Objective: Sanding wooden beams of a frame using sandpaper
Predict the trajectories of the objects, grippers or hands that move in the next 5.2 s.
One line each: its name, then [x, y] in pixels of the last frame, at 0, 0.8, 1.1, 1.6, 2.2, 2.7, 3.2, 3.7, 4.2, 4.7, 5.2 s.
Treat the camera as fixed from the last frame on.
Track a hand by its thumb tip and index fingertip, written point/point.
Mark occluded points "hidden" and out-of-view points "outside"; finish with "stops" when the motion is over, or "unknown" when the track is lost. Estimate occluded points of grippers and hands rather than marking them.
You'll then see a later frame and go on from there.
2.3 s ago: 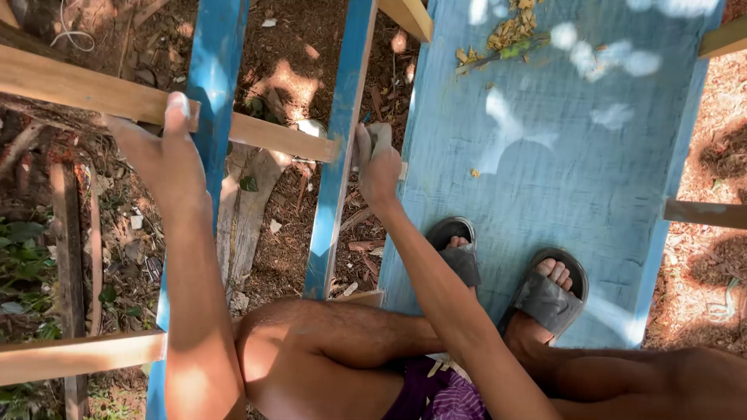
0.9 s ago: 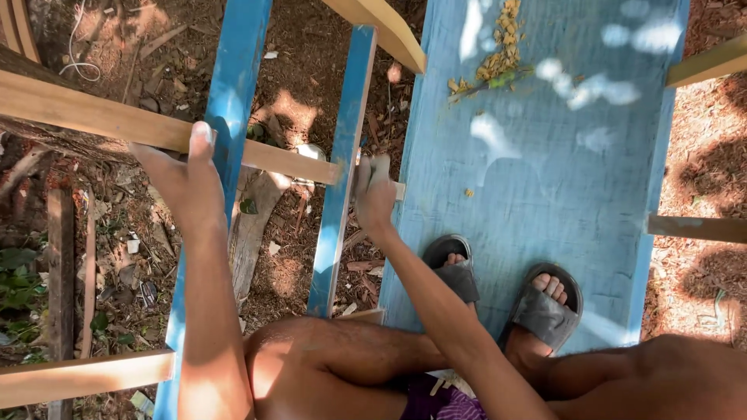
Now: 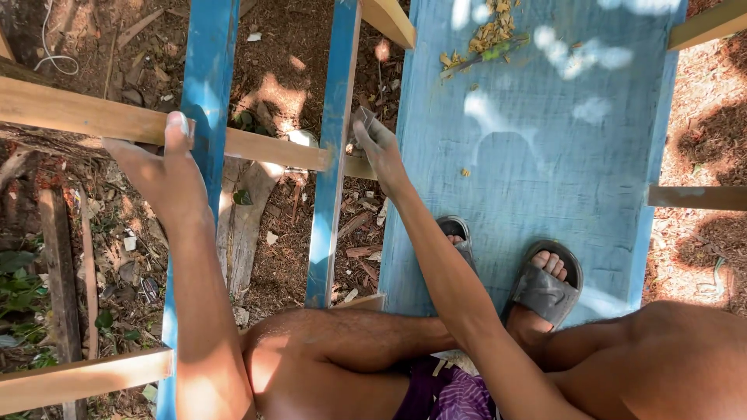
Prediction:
small folded piece of sandpaper: [360, 121] [362, 95] [358, 102] [364, 48] [377, 139] [373, 174] [359, 175] [351, 180] [359, 160] [355, 147] [369, 138]
left hand: [174, 118]/[101, 136] [176, 117]/[102, 140] [179, 118]/[102, 138] [173, 119]/[102, 144] [173, 113]/[95, 129] [171, 117]/[97, 137] [173, 114]/[101, 138] [189, 137]/[115, 139] [183, 114]/[115, 135] [186, 107]/[114, 126] [194, 106]/[122, 128]
right hand: [356, 125]/[353, 139] [356, 96]/[371, 125] [356, 91]/[361, 125] [368, 38]/[362, 71] [386, 151]/[382, 153] [380, 174]/[379, 168] [357, 172]/[354, 181] [340, 189]/[352, 166] [355, 179]/[353, 154] [346, 190]/[341, 149] [348, 188]/[358, 131]

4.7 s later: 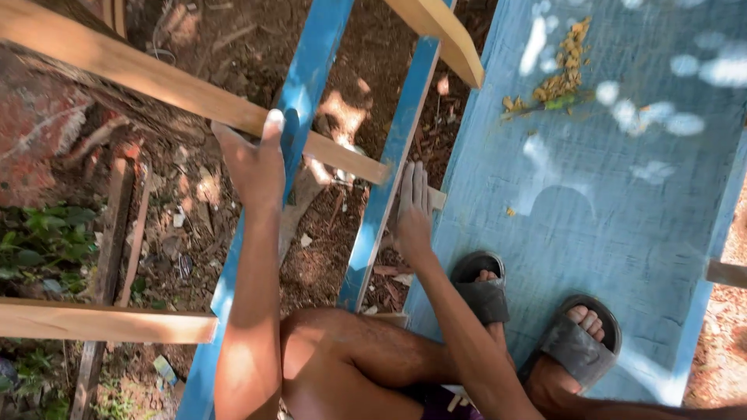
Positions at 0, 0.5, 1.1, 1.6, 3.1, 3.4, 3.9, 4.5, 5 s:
small folded piece of sandpaper: [411, 173] [425, 166] [415, 174] [411, 189] [430, 186] [415, 182] [417, 167] [411, 181] [418, 161]
left hand: [280, 113]/[214, 119] [284, 113]/[219, 121] [279, 123]/[216, 129] [276, 121]/[214, 128] [254, 123]/[191, 124] [254, 119]/[194, 119] [262, 114]/[202, 115] [272, 113]/[204, 123] [268, 117]/[202, 120]
right hand: [393, 211]/[398, 172] [395, 209]/[417, 158] [420, 186]/[417, 178] [400, 203]/[414, 172] [400, 213]/[426, 175] [393, 213]/[413, 175] [396, 206]/[417, 165] [397, 211]/[406, 178] [378, 189]/[414, 155]

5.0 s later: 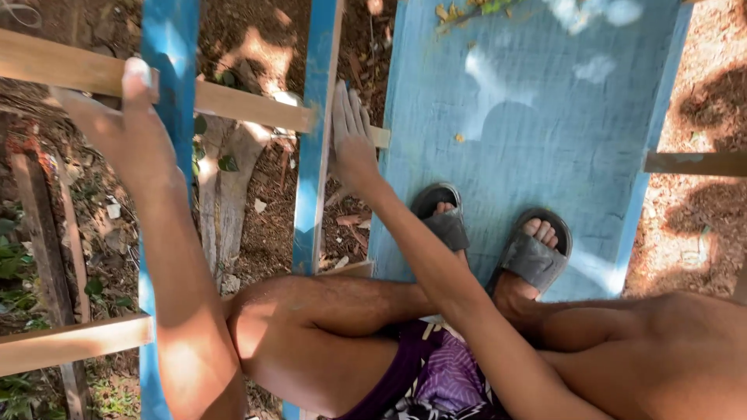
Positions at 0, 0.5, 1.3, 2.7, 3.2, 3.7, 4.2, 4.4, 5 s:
small folded piece of sandpaper: [345, 97] [349, 121] [348, 126] [347, 122] [348, 106] [347, 127] [346, 106] [347, 122] [349, 113]
right hand: [308, 138]/[338, 91] [316, 169]/[338, 123] [339, 182]/[339, 127] [338, 181]/[341, 123] [325, 148]/[339, 109] [349, 154]/[345, 99] [313, 150]/[339, 105] [335, 164]/[339, 123] [341, 165]/[341, 114]

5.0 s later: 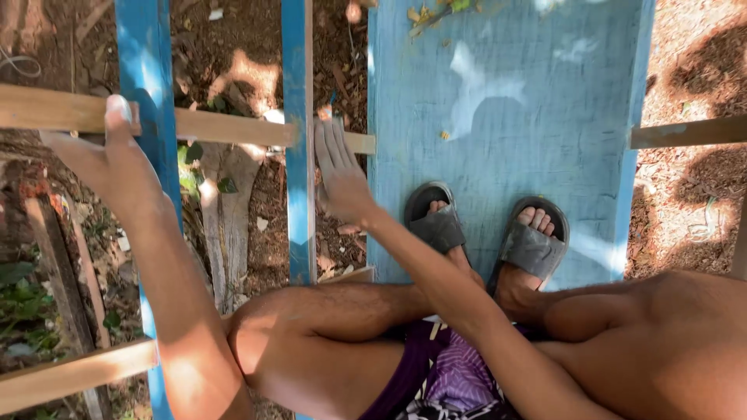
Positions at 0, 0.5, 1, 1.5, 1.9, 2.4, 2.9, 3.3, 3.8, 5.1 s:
small folded piece of sandpaper: [329, 125] [331, 123] [343, 133] [351, 134] [359, 135] [347, 136] [341, 137] [356, 138] [349, 135] [355, 133]
right hand: [327, 176]/[320, 126] [321, 171]/[320, 120] [318, 184]/[333, 126] [321, 179]/[339, 125] [324, 182]/[354, 128] [328, 179]/[336, 127] [324, 185]/[330, 132] [331, 182]/[346, 132] [318, 182]/[338, 126] [330, 174]/[347, 125]

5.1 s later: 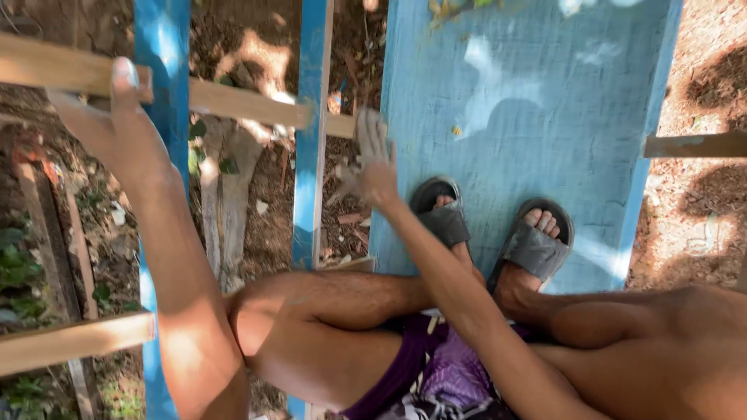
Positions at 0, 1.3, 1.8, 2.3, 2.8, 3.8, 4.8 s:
small folded piece of sandpaper: [370, 120] [347, 123] [356, 106] [353, 115] [356, 109] [353, 126] [348, 113]
left hand: [124, 75]/[48, 91] [126, 68]/[47, 94] [126, 71]/[47, 97] [126, 69]/[45, 88] [135, 66]/[49, 91] [139, 70]/[63, 100] [140, 72]/[63, 100]
right hand: [341, 161]/[363, 111] [330, 181]/[341, 118] [344, 167]/[346, 120] [343, 119]/[348, 100] [325, 156]/[348, 100] [344, 175]/[344, 118] [349, 167]/[339, 107]

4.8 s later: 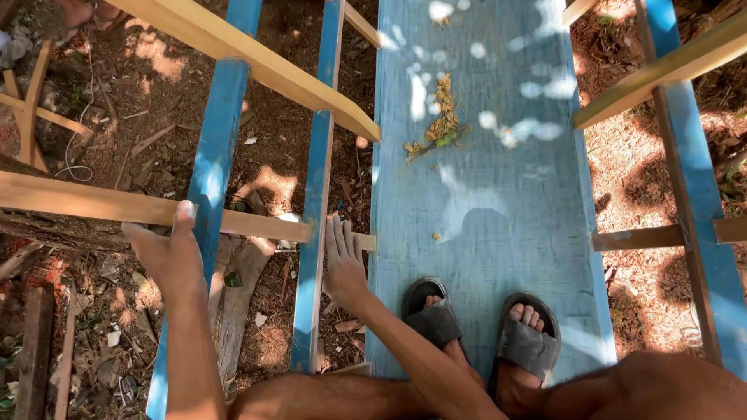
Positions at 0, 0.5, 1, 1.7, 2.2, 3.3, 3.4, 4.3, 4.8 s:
small folded piece of sandpaper: [337, 226] [355, 234] [361, 235] [360, 231] [329, 225] [328, 239] [333, 238] [356, 240] [331, 236]
right hand: [339, 270]/[330, 222] [330, 270]/[345, 224] [324, 268]/[354, 224] [325, 267]/[355, 223] [302, 267]/[324, 223] [306, 302]/[325, 237] [307, 290]/[328, 235] [322, 273]/[353, 229] [341, 278]/[325, 233]

